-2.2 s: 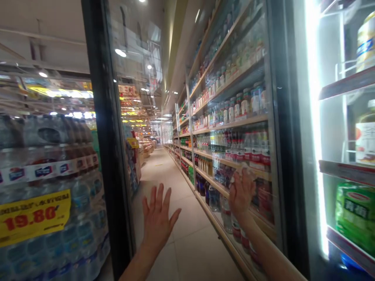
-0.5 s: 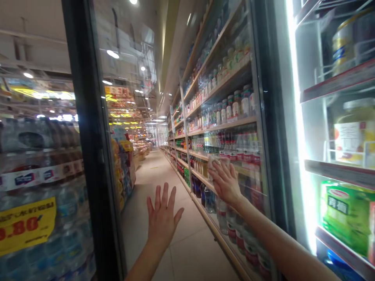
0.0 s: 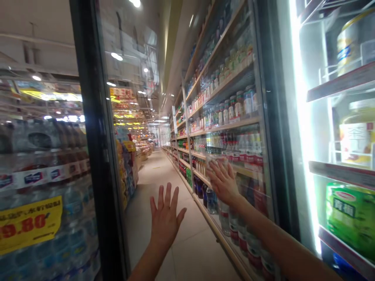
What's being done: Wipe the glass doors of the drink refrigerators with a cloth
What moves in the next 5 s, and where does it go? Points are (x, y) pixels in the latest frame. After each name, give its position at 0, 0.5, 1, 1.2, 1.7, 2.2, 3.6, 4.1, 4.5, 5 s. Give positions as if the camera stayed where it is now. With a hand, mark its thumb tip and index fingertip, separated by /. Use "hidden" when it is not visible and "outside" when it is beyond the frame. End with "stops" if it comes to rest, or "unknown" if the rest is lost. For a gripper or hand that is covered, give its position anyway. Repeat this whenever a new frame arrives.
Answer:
small whitish cleaning cloth: (217, 166) (216, 158) (210, 155) (243, 138) (251, 132) (195, 140) (192, 137) (189, 143) (137, 144) (137, 158)
left hand: (180, 205)/(178, 188) (180, 206)/(178, 189) (175, 203)/(175, 186) (166, 180)/(158, 163) (165, 174)/(155, 156) (199, 156)/(198, 139) (192, 147)/(193, 133) (187, 155)/(191, 141) (150, 152)/(144, 136) (151, 170)/(148, 154)
right hand: (216, 177)/(210, 166) (216, 170)/(209, 160) (211, 165)/(204, 154) (232, 150)/(231, 137) (239, 139)/(240, 128) (199, 156)/(201, 136) (222, 148)/(223, 135) stops

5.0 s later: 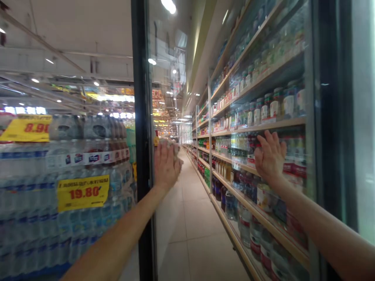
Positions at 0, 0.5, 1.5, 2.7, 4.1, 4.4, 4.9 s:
small whitish cleaning cloth: (169, 151) (168, 168) (211, 182) (242, 167) (207, 145) (163, 130) (170, 128)
left hand: (180, 163)/(179, 148) (175, 185)/(177, 171) (209, 200)/(217, 188) (236, 180)/(247, 169) (202, 152)/(207, 138) (175, 133)/(166, 120) (187, 136)/(180, 121)
right hand: (255, 150)/(257, 136) (256, 149)/(257, 136) (256, 155)/(257, 139) (274, 188)/(272, 173) (265, 188)/(267, 174) stops

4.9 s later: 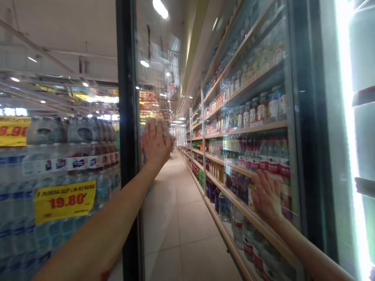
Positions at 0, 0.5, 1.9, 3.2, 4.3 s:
small whitish cleaning cloth: (158, 131) (170, 202) (210, 176) (211, 156) (214, 121)
left hand: (175, 139)/(168, 124) (170, 210)/(176, 197) (206, 186)/(215, 174) (211, 166)/(216, 153) (170, 148)/(164, 134)

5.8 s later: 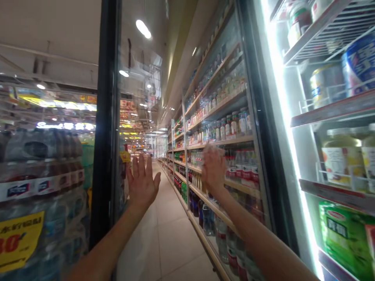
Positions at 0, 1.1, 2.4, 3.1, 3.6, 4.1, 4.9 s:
small whitish cleaning cloth: (213, 154) (224, 185) (227, 214) (253, 215) (268, 227) (259, 211) (221, 203)
left hand: (158, 172)/(150, 156) (165, 203)/(157, 188) (177, 232)/(166, 213) unknown
right hand: (205, 168)/(204, 153) (216, 200)/(217, 184) (220, 228)/(217, 214) (238, 225)/(242, 212) (255, 233)/(263, 219) (244, 221)/(248, 207) (219, 216)/(213, 202)

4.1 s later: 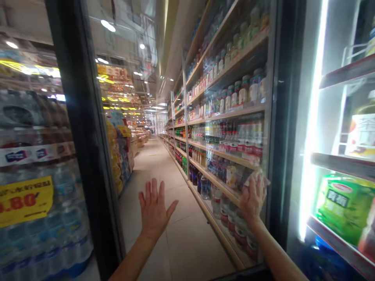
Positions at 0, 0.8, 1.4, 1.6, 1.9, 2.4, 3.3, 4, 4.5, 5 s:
small whitish cleaning cloth: (257, 181) (218, 173) (235, 160) (210, 167) (250, 156) (249, 152) (165, 174) (122, 200) (120, 193) (114, 168)
right hand: (239, 190)/(245, 177) (215, 185)/(210, 172) (222, 174)/(225, 160) (207, 179)/(203, 166) (233, 166)/(240, 152) (231, 160)/(236, 147) (166, 190)/(153, 184) (124, 222)/(108, 214) (122, 208)/(105, 201) (119, 180)/(100, 172)

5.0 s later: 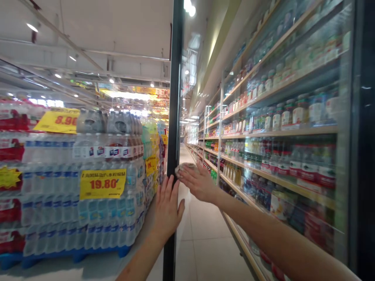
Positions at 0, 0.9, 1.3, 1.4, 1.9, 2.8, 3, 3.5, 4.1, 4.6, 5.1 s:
small whitish cleaning cloth: (185, 170) (262, 129) (248, 139) (284, 134) (313, 135) (337, 132) (284, 116) (282, 113) (222, 74) (221, 73) (219, 79)
left hand: (181, 197)/(179, 179) (203, 166)/(199, 150) (211, 154)/(203, 139) (211, 154)/(203, 139) (211, 153)/(203, 139) (211, 154)/(203, 139) (211, 153)/(203, 138) (248, 146)/(247, 129) (230, 86)/(227, 72) (232, 86)/(228, 74) (229, 91)/(224, 77)
right hand: (188, 180)/(177, 172) (248, 140)/(247, 127) (245, 151)/(239, 139) (264, 145)/(263, 130) (287, 142)/(292, 129) (313, 135)/(322, 119) (275, 130)/(273, 115) (280, 118)/(287, 100) (284, 105)/(284, 92) (275, 104)/(277, 91) (274, 97)/(278, 82)

